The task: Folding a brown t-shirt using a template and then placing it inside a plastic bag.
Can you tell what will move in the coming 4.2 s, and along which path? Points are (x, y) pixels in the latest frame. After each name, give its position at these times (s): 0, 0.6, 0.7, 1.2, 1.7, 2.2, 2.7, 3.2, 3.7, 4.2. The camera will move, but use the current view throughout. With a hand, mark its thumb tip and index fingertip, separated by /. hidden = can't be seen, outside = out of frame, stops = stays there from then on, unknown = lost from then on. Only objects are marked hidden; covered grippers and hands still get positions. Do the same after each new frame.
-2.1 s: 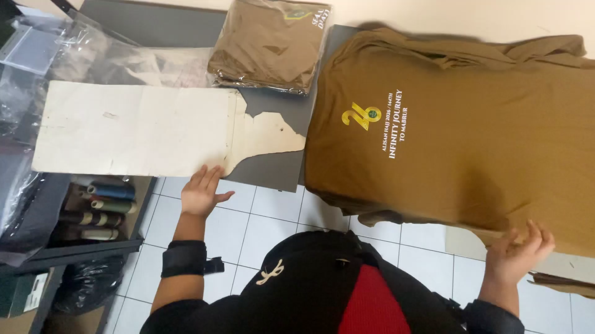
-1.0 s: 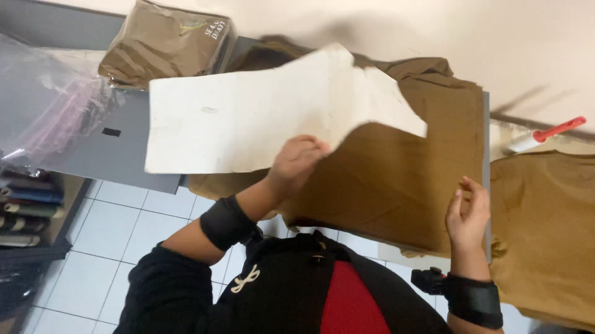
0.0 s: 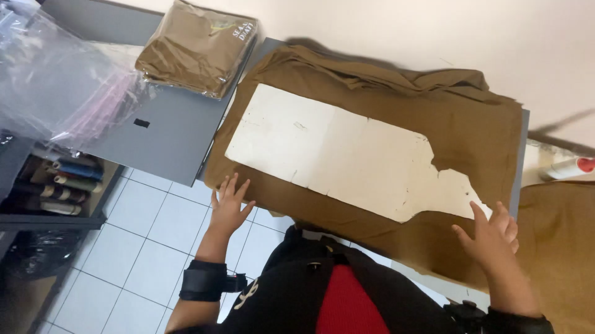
white cardboard folding template: (344, 156) (333, 155) (332, 155) (336, 150) (336, 151) (336, 149) (343, 152) stops
left hand: (253, 205)/(248, 181) (249, 184)/(242, 154) (251, 185)/(244, 154) (254, 187)/(246, 154) (250, 179)/(228, 152) (249, 176)/(227, 151) (220, 184)/(211, 173) (236, 197)/(231, 181) (262, 185)/(251, 164) (261, 185)/(253, 164)
right hand: (455, 232)/(472, 207) (341, 190)/(334, 157) (329, 181)/(323, 146) (321, 171)/(311, 137) (323, 168)/(308, 132) (320, 167)/(306, 131) (348, 163)/(349, 126) (482, 292)/(503, 275) (474, 288)/(496, 272) (475, 284)/(496, 268)

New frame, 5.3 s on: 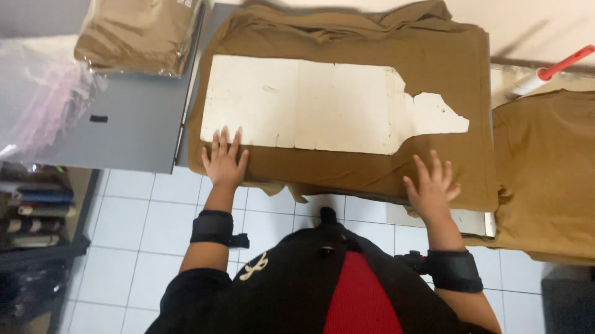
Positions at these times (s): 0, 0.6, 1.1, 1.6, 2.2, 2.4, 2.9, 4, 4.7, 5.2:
brown long-sleeved t-shirt: (344, 104) (344, 104) (344, 104) (344, 104) (344, 104) (344, 104) (344, 104) (343, 133) (359, 142) (337, 129)
left hand: (247, 151)/(239, 130) (247, 144)/(236, 123) (246, 144)/(237, 122) (243, 146)/(236, 123) (239, 147)/(231, 127) (230, 169)/(217, 159) (261, 183)/(249, 165) (281, 289)/(278, 279) (172, 180)/(183, 164) outside
right hand: (405, 181)/(415, 158) (371, 158)/(371, 142) (373, 156)/(372, 143) (372, 157)/(372, 142) (375, 161)/(377, 143) (413, 173)/(419, 158) (471, 229)/(501, 218) (466, 213)/(463, 217) (502, 163)/(497, 163) (510, 98)/(497, 103)

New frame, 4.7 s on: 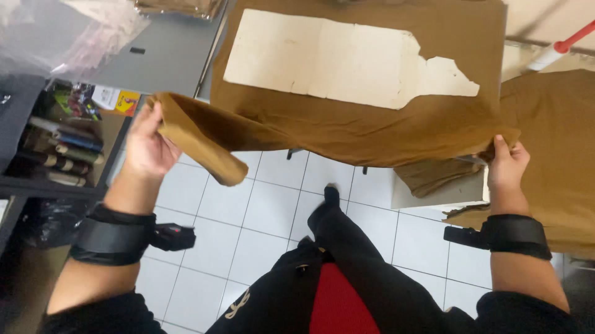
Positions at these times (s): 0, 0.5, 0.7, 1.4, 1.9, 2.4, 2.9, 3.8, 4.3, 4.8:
brown long-sleeved t-shirt: (353, 107) (334, 99) (344, 92) (362, 88) (376, 94) (379, 93) (379, 93) (378, 100) (378, 89) (369, 85)
left hand: (155, 104)/(168, 92) outside outside (245, 105)/(239, 81) (242, 117)/(233, 93) (243, 113)/(233, 94) (267, 102)/(264, 79) (269, 95)/(256, 72) (269, 95)/(256, 72) (262, 97)/(253, 73)
right hand: (499, 136)/(495, 136) (511, 67)/(498, 74) (492, 67)/(481, 71) (500, 143)/(519, 149) (521, 150)/(546, 147) (455, 161)/(465, 140) (429, 121)/(425, 104) (386, 2)/(385, 1) outside (549, 81)/(522, 62)

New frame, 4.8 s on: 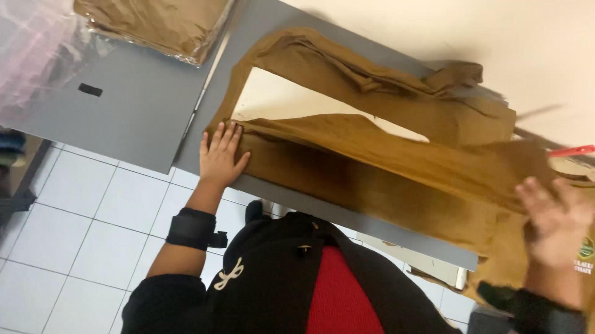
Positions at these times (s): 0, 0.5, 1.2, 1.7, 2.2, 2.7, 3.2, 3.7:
brown long-sleeved t-shirt: (363, 148) (364, 138) (364, 136) (364, 126) (364, 126) (364, 126) (382, 122) (381, 115)
left hand: (248, 154)/(239, 126) (240, 148)/(239, 131) (231, 144)/(238, 140) (277, 145)/(281, 119) (270, 149)/(268, 120) (260, 109)/(265, 90) (401, 38)/(403, 29) (420, 38)/(418, 22)
right hand: (539, 211)/(518, 188) (478, 218)/(475, 202) (489, 223)/(477, 206) (431, 196)/(443, 165) (436, 214)/(462, 173) (496, 145)/(506, 124) (492, 53)/(501, 49) outside/(483, 3)

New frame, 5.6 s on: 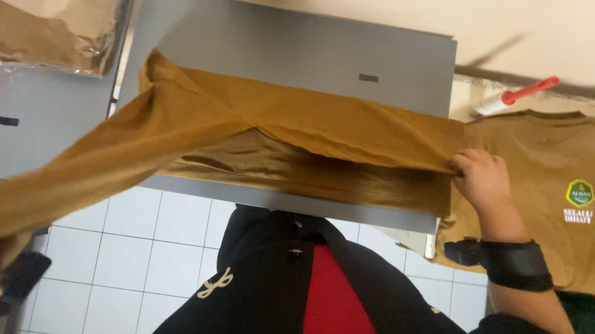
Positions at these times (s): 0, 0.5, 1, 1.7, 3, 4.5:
brown long-sleeved t-shirt: (297, 135) (292, 140) (277, 141) (238, 142) (305, 130) (315, 124)
right hand: (456, 174)/(456, 164) (437, 191)/(430, 183) (385, 198)/(384, 176) (197, 304)/(172, 288) (451, 118)/(461, 124) (459, 120)/(451, 111)

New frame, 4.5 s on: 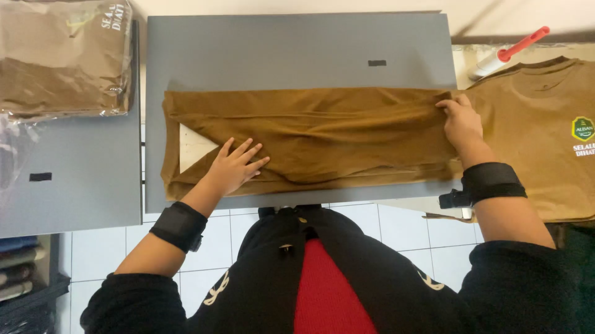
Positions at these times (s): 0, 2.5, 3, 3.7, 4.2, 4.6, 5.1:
red-handled lint roller: (504, 56) (446, 179) (324, 193) (340, 162) (455, 160) (511, 181) (336, 149)
left hand: (258, 174)/(267, 157) (178, 173)/(174, 155) (199, 146)/(176, 116) (238, 164)/(223, 134) (243, 170)/(228, 140) (241, 170)/(228, 140) (241, 165)/(227, 136)
right hand: (446, 115)/(438, 108) (464, 170)/(489, 174) (354, 203)/(363, 200) (346, 182)/(352, 165) (435, 182)/(446, 167) (480, 195)/(493, 188) (339, 171)/(337, 148)

